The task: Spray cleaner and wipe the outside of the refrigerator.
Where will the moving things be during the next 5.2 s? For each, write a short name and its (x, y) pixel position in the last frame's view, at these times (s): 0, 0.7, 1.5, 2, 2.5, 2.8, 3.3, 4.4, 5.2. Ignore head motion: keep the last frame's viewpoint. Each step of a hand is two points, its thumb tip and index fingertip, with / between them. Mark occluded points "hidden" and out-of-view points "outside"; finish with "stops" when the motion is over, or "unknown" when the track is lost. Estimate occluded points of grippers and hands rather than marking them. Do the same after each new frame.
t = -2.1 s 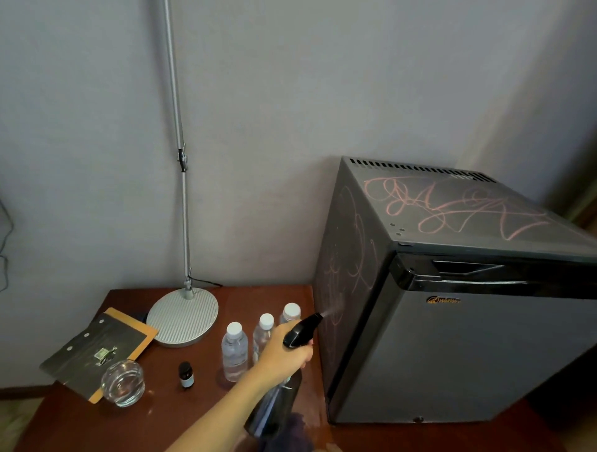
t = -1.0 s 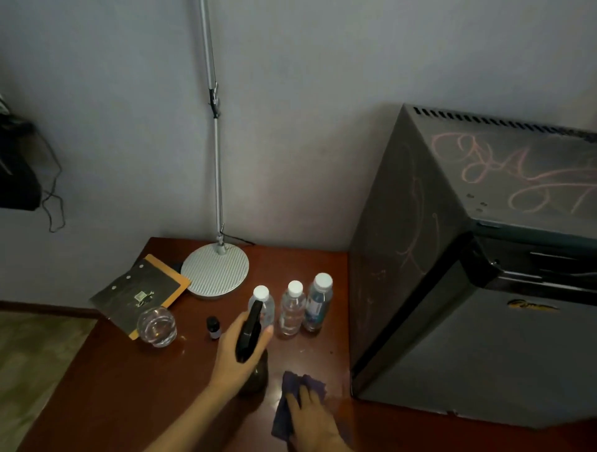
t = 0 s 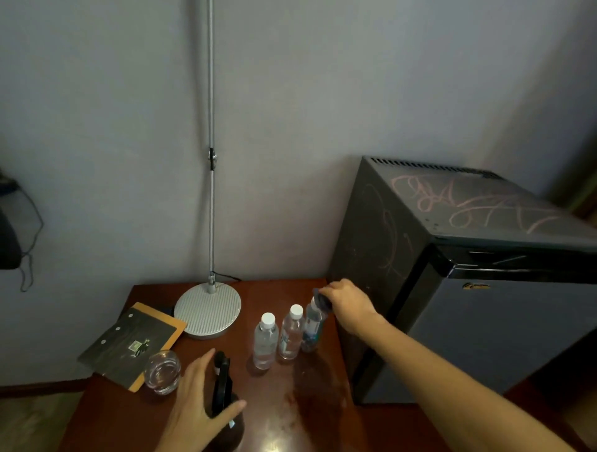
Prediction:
dark purple cloth: (323, 301) (342, 170) (386, 215) (386, 225) (348, 188) (363, 215) hidden (349, 297) (334, 271)
left hand: (247, 406)/(216, 348) (291, 220)/(297, 216) (305, 227)/(313, 227) (298, 223)/(306, 221) (296, 217)/(302, 220) (298, 228)/(306, 227) (297, 237)/(305, 235) (275, 237)/(282, 238) (270, 239)/(276, 241)
right hand: (329, 300)/(320, 293) (342, 166)/(342, 169) (388, 249)/(385, 251) (391, 259)/(397, 264) (351, 196)/(351, 194) (363, 242)/(358, 248) unknown

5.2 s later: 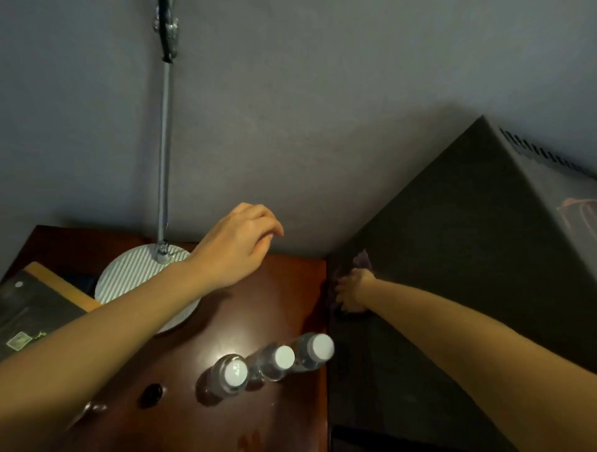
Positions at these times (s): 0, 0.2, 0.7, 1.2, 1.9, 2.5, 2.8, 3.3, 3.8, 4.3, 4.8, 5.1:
dark purple cloth: (349, 278) (338, 241) (342, 367) (346, 401) (340, 240) outside (444, 425) outside outside (370, 315) (455, 247) outside
left hand: (268, 233)/(278, 236) (270, 223)/(278, 227) (280, 245)/(289, 246) (268, 257)/(281, 258) (289, 246)/(295, 252) (338, 280)/(342, 282) (363, 297)/(368, 292) (311, 287)/(320, 278) (304, 276)/(308, 266) (260, 252)/(265, 250) (285, 256)/(289, 249) (314, 279)/(318, 272)
right hand: (342, 305)/(334, 291) (335, 265)/(331, 253) (359, 398)/(337, 405) (344, 416)/(325, 385) (329, 277)/(324, 262) (327, 388)/(324, 387) (380, 338)/(381, 316) (465, 285)/(445, 259) outside/(386, 421) (366, 330)/(355, 315) (419, 250)/(403, 238) (480, 393)/(449, 369)

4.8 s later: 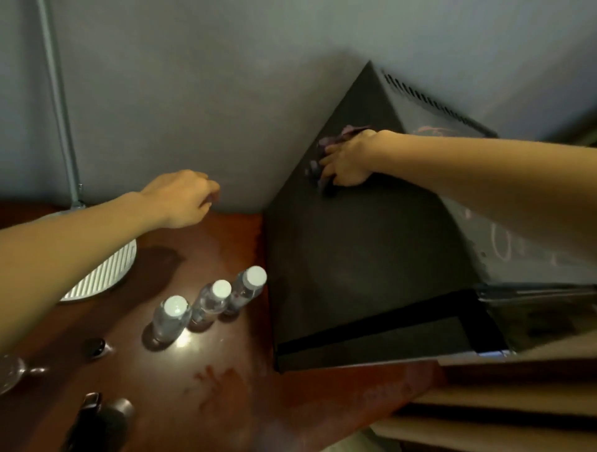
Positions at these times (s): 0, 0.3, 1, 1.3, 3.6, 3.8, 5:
dark purple cloth: (328, 155) (358, 247) (343, 283) (263, 356) (226, 404) stops
left hand: (210, 199)/(214, 194) (235, 211)/(240, 206) (240, 251)/(243, 243) (179, 337)/(187, 321) unknown
right hand: (326, 182)/(316, 176) (364, 273)/(347, 265) (329, 322)/(321, 310) (271, 342)/(266, 332) unknown

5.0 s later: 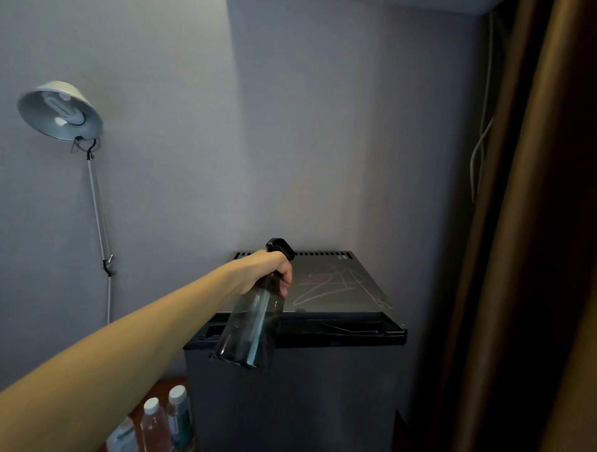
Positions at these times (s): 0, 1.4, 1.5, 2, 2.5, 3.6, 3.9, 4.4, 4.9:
dark purple cloth: outside outside outside outside outside (241, 295) (239, 274) (243, 256) (253, 283)

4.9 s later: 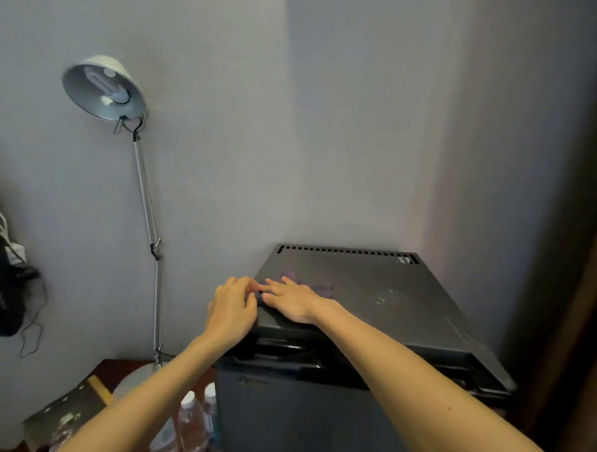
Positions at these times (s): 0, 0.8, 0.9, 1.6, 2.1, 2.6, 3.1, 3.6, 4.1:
dark purple cloth: (297, 288) (405, 294) (397, 282) (300, 262) (347, 281) (493, 362) (475, 351) (406, 270) (342, 251)
left hand: (250, 295)/(259, 293) (295, 295)/(305, 290) (280, 281)/(289, 276) (263, 245)/(268, 242) (288, 276)/(294, 271) (368, 323)/(373, 316) (346, 323)/(352, 314) (262, 261)/(269, 259) (261, 239)/(267, 239)
right hand: (264, 294)/(257, 284) (404, 294)/(395, 283) (397, 281)/(390, 273) (260, 260)/(262, 252) (339, 283)/(332, 277) (495, 358)/(461, 340) (477, 347)/(448, 327) (405, 270)/(399, 265) (313, 245)/(311, 241)

